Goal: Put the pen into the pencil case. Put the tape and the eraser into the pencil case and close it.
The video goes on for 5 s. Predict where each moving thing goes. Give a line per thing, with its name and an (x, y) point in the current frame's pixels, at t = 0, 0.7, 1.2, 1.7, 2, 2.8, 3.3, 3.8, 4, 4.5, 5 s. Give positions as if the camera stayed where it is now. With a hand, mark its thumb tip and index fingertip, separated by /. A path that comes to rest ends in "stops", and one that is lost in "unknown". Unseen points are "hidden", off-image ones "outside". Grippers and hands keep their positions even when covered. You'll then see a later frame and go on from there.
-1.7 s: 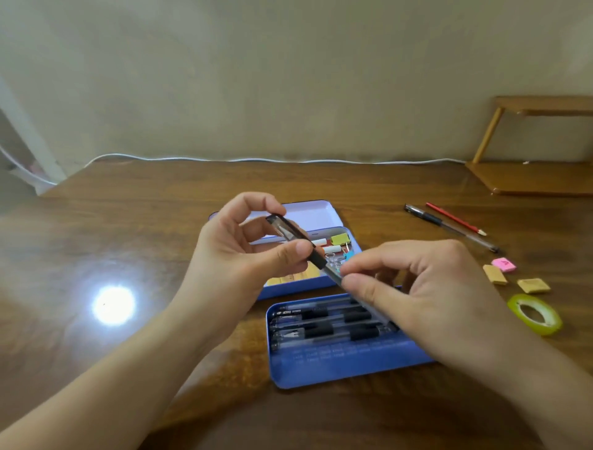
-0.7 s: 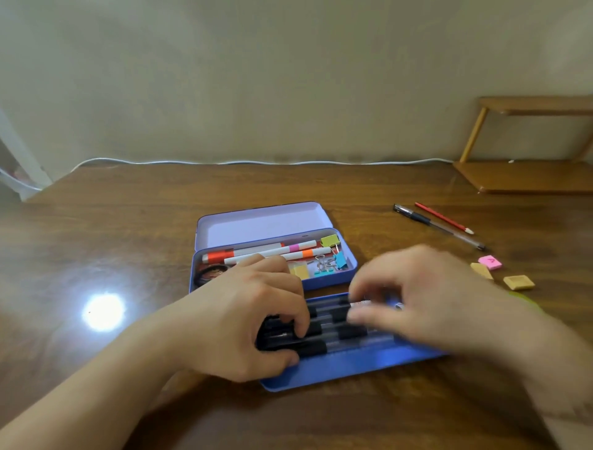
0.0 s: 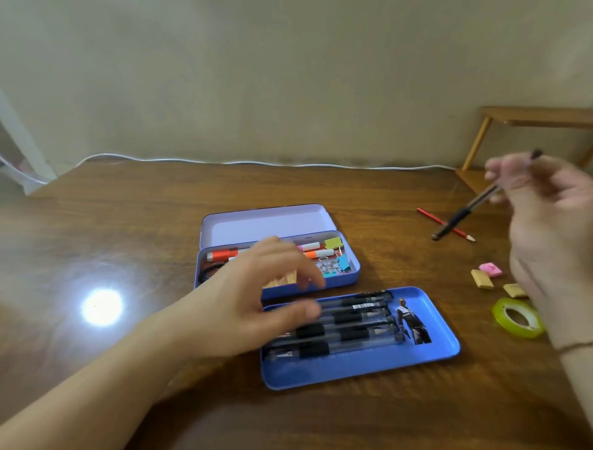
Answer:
black gel pen: (486, 195) (302, 253) (334, 308) (342, 352) (345, 359) stops
red pencil: (446, 225) (446, 225) (446, 225) (446, 225) (446, 225) (327, 361) (349, 370) stops
yellow-green tape roll: (519, 318) (519, 318) (519, 318) (519, 318) (519, 318) (519, 318) (515, 322) (413, 313) (415, 309) stops
tan eraser: (517, 290) (517, 290) (517, 290) (517, 290) (517, 290) (517, 290) (517, 290) (517, 290) (517, 290) (520, 290) (435, 334)
left hand: (323, 304)/(325, 290) (306, 258)/(304, 252) (302, 243)/(303, 252) (335, 363)/(328, 356) (331, 365)/(324, 356) (298, 264)/(302, 264) (337, 386)/(348, 296) (339, 389)/(348, 301) (343, 384)/(343, 301) (340, 364)/(340, 306) (342, 390)/(365, 350)
right hand: (513, 151)/(501, 155) (339, 271)/(324, 241) (372, 301)/(351, 289) (381, 354)/(370, 336) (424, 248)/(419, 235) (356, 354)/(342, 351) (480, 298)/(536, 310) (404, 333)/(397, 306) (412, 329)/(412, 321) (493, 294)/(495, 271) (428, 320)/(420, 328)

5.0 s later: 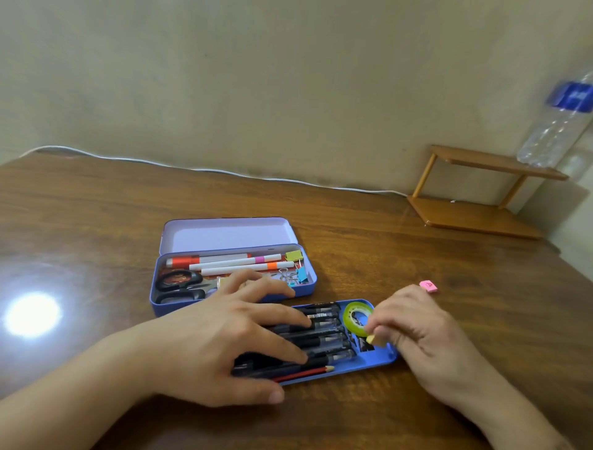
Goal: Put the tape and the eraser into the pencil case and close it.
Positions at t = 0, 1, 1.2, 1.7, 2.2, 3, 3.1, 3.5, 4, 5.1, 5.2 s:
tan eraser: (374, 340) (360, 338) stops
tan eraser: (419, 292) (419, 292) (422, 298) (383, 320) (380, 344) (382, 339) stops
pink eraser: (428, 286) (428, 286) (428, 286) (428, 286) (428, 286) (428, 298) (418, 305) (407, 303) (364, 348) (323, 296) (323, 296)
left hand: (291, 393)/(316, 356) (292, 397)/(313, 361) (292, 394)/(313, 359) (292, 386)/(314, 348) (290, 387)/(313, 345) (290, 394)/(315, 330) (289, 388)/(313, 326) (287, 385)/(312, 327) (284, 388)/(309, 324) (208, 241)/(217, 238) (204, 237)/(218, 238)
right hand: (372, 329)/(365, 336) (415, 292)/(409, 273) (416, 302)/(412, 283) (383, 326)/(380, 322) (377, 339)/(375, 335) (423, 307)/(416, 291) (411, 309)/(411, 304) (401, 308)/(403, 303) (371, 359)/(369, 357) (327, 390)/(308, 281) (327, 388)/(317, 272)

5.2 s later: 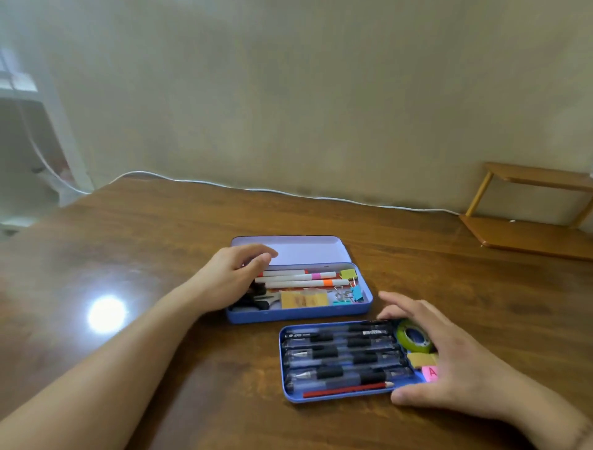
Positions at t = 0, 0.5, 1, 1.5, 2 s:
blue pencil case tray: (364, 360) (354, 320) (323, 301) stops
blue hinged tin pencil case: (298, 280) (320, 288) (319, 291) (324, 293) (326, 303)
left hand: (268, 254)/(278, 255) (284, 246)/(301, 256) (286, 253)/(297, 256) (288, 262)/(284, 241) (249, 207)/(265, 231)
right hand: (389, 404)/(376, 290) (381, 365)/(379, 253) (340, 330)/(343, 246) (393, 267)/(386, 227) (438, 235)/(389, 245)

